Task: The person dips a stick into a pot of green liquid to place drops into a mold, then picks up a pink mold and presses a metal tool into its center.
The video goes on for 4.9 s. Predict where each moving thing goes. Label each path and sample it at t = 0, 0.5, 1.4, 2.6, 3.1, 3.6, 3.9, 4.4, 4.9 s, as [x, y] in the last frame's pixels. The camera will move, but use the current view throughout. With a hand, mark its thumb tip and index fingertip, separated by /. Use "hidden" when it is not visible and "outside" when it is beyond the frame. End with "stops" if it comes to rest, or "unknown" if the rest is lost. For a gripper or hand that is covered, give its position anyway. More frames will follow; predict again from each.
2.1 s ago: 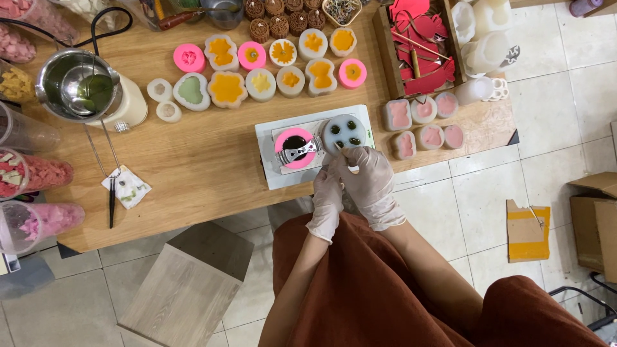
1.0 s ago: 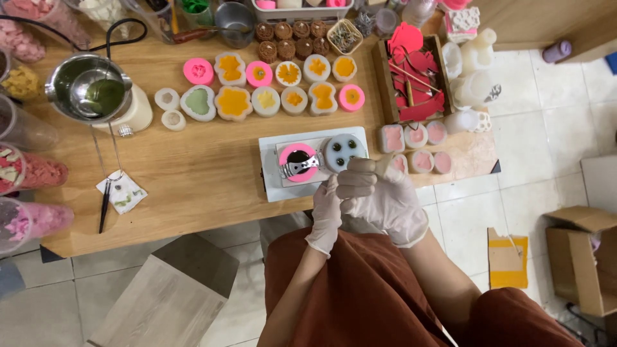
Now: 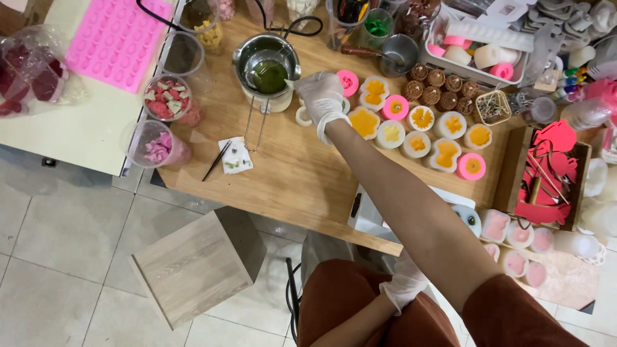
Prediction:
small pale dipping stick: [293, 84] [308, 93] [504, 259] [489, 259] [492, 260] [506, 272] [382, 152] [285, 85] [299, 95]
left hand: [434, 254]/[431, 244] [434, 255]/[430, 248] [425, 241]/[427, 250] [424, 241]/[427, 249] [424, 241]/[427, 251] [426, 242]/[430, 252] [436, 247]/[440, 261] [435, 255]/[432, 243] [431, 254]/[426, 242]
right hand: [296, 83]/[300, 87] [313, 91]/[314, 97] [504, 263]/[509, 255] [487, 260]/[488, 252] [502, 268]/[501, 257] [521, 277]/[500, 271] [396, 157]/[388, 156] [286, 82]/[291, 84] [302, 92]/[305, 95]

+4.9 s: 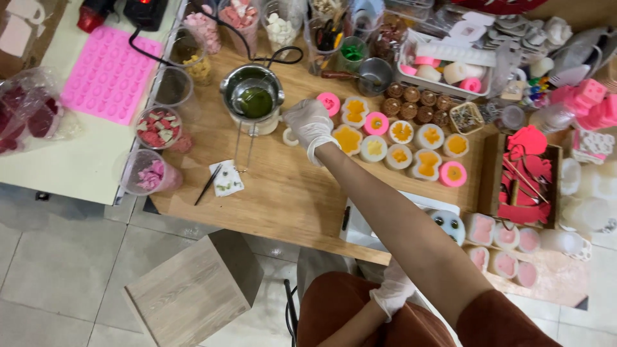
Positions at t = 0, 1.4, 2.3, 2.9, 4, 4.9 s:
small pale dipping stick: [282, 118] [472, 251] [473, 264] [454, 268] [423, 218] [261, 120]
left hand: [423, 260]/[417, 249] [412, 247]/[417, 256] [412, 246]/[417, 255] [413, 247]/[419, 256] [413, 249]/[417, 264] [425, 267]/[425, 256]
right hand: [285, 114]/[288, 117] [473, 255]/[475, 248] [469, 263]/[472, 257] [455, 265]/[457, 264] [437, 221]/[433, 225] [263, 124]/[262, 120]

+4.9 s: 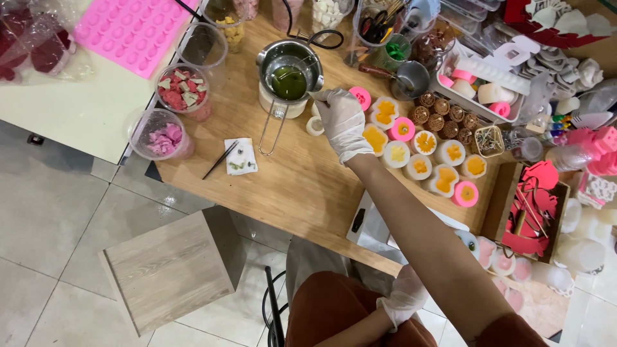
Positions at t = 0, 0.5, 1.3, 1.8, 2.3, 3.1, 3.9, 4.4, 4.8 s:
small pale dipping stick: [316, 95] [331, 102] [318, 97] [419, 128] [531, 268] [508, 251] [511, 271] [507, 280] [504, 280]
left hand: [433, 278]/[435, 267] [434, 275]/[433, 268] [437, 280]/[436, 259] [427, 257]/[429, 269] [423, 262]/[422, 272] stops
right hand: [317, 100]/[316, 95] [329, 103]/[331, 100] [320, 98]/[323, 103] [424, 138]/[420, 125] [537, 277]/[536, 266] [507, 255]/[511, 250] [510, 275]/[520, 272] [506, 282]/[509, 281] [503, 283]/[504, 279]

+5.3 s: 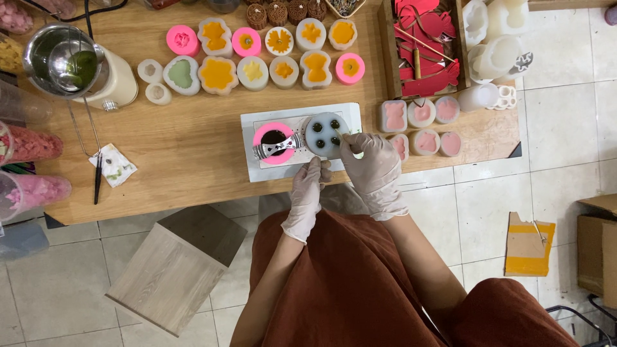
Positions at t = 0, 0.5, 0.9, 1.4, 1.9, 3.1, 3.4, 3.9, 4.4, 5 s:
small pale dipping stick: [347, 141] [345, 140] [344, 140] [344, 140] [347, 144] [371, 137] [378, 125] [357, 140] [352, 136] [341, 133]
right hand: [344, 143]/[347, 143] [343, 143]/[346, 143] [342, 142]/[343, 140] [342, 141]/[341, 135] [345, 144]/[344, 138] [380, 137]/[371, 143] [387, 126]/[383, 132] [362, 145]/[364, 143] [358, 139]/[360, 134] [344, 137]/[342, 128]

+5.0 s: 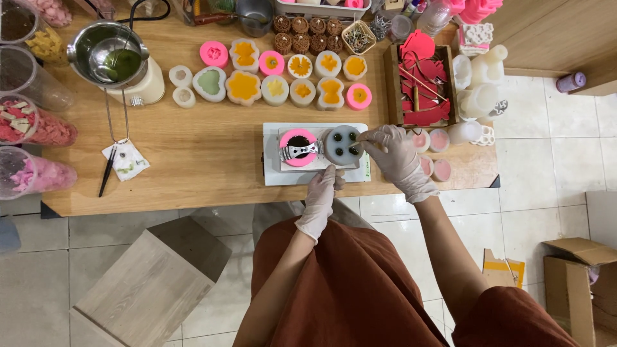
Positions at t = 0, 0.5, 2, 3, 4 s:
small pale dipping stick: [361, 143] [376, 145] [127, 79] [182, 67] [383, 155]
right hand: [362, 146]/[362, 139] [383, 146]/[380, 143] [136, 80]/[127, 79] [186, 69]/[188, 65] [387, 161]/[389, 152]

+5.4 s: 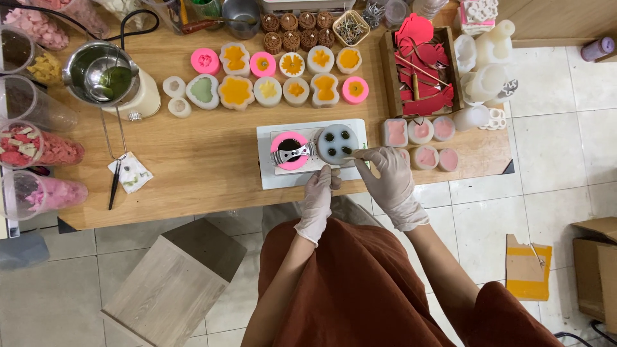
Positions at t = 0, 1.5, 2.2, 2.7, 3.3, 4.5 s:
small pale dipping stick: [355, 156] [352, 153] [352, 135] [359, 153] [349, 157] [404, 145]
right hand: [359, 162]/[360, 155] [356, 157]/[357, 151] [356, 140]/[358, 134] [362, 158]/[367, 156] [349, 159]/[355, 159] [407, 147]/[401, 150]

